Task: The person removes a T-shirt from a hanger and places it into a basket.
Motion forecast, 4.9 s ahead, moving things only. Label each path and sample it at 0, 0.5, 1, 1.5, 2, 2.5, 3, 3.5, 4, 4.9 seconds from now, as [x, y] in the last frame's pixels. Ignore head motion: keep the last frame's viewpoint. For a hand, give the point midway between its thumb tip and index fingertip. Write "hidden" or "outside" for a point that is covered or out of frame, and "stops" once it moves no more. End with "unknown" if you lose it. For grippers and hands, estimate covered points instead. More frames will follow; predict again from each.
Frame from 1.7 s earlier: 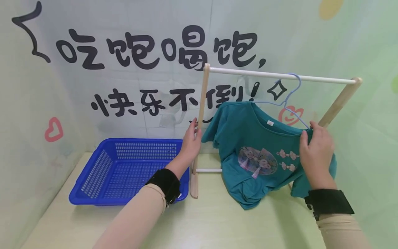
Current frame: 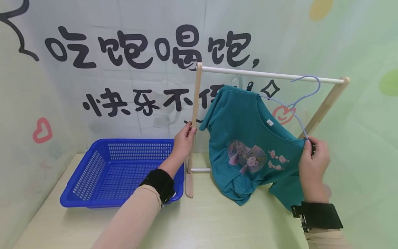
teal T-shirt: [255, 147] [249, 162] [252, 172] [255, 183] [244, 193] [239, 194] [239, 193] [237, 194] [236, 191] [236, 188]
light blue wire hanger: [284, 114] [272, 135] [269, 150] [267, 158] [254, 167] [249, 169] [249, 171] [255, 171] [262, 168] [276, 165]
left hand: [191, 124] [191, 124] [208, 134] [212, 158] [201, 177] [198, 182] [199, 183] [193, 179] [189, 175] [181, 174]
right hand: [300, 138] [289, 155] [290, 166] [292, 168] [278, 171] [252, 167] [245, 165] [253, 166] [261, 163] [275, 160]

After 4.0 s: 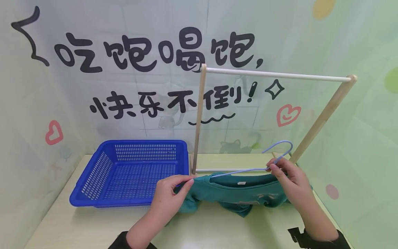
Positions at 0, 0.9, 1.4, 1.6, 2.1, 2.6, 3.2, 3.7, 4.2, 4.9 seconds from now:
teal T-shirt: [239, 193] [240, 191] [239, 193] [239, 194] [232, 206] [241, 204] [237, 207] [234, 205] stops
light blue wire hanger: [266, 171] [280, 168] [281, 167] [278, 168] [260, 180] [243, 190] [237, 187] [233, 183] [224, 179] [214, 175]
left hand: [193, 177] [184, 176] [186, 178] [188, 179] [190, 170] [209, 192] [201, 191] [194, 186] [185, 180] [175, 176]
right hand: [265, 165] [279, 163] [282, 162] [277, 163] [262, 172] [243, 180] [251, 173] [260, 176] [270, 175] [277, 175]

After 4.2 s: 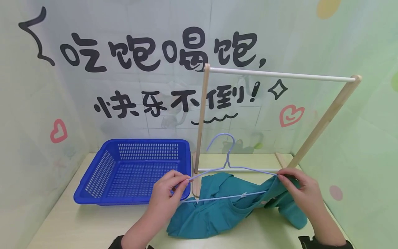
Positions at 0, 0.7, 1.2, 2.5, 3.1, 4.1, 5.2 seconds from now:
light blue wire hanger: [227, 178] [217, 174] [208, 160] [230, 179] [246, 171] [266, 149] [262, 107]
left hand: [188, 178] [178, 174] [173, 168] [192, 177] [199, 160] [198, 126] [199, 123]
right hand: [273, 174] [280, 174] [281, 173] [275, 177] [295, 180] [313, 172] [300, 128]

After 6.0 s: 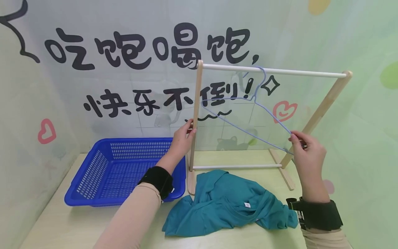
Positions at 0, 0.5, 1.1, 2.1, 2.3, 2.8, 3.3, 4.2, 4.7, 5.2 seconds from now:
teal T-shirt: [230, 203] [230, 203] [230, 203] [229, 200] [228, 200] [223, 198] [218, 197] [214, 198] [214, 195] [212, 190]
left hand: [193, 123] [193, 124] [195, 142] [202, 205] [202, 198] [208, 194] [209, 193] [214, 195] [209, 185] [203, 180]
right hand: [285, 133] [285, 133] [292, 156] [256, 190] [250, 189] [237, 187] [228, 187] [218, 190] [215, 190] [226, 187]

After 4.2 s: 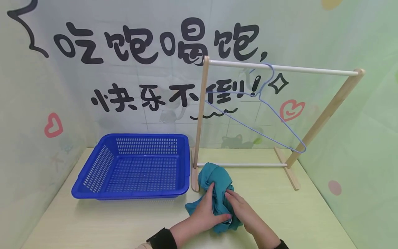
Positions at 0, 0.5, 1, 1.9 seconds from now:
teal T-shirt: [218, 196] [218, 192] [215, 187] [199, 172]
left hand: [218, 193] [213, 183] [207, 177] [190, 163]
right hand: [222, 189] [219, 188] [230, 185] [241, 188]

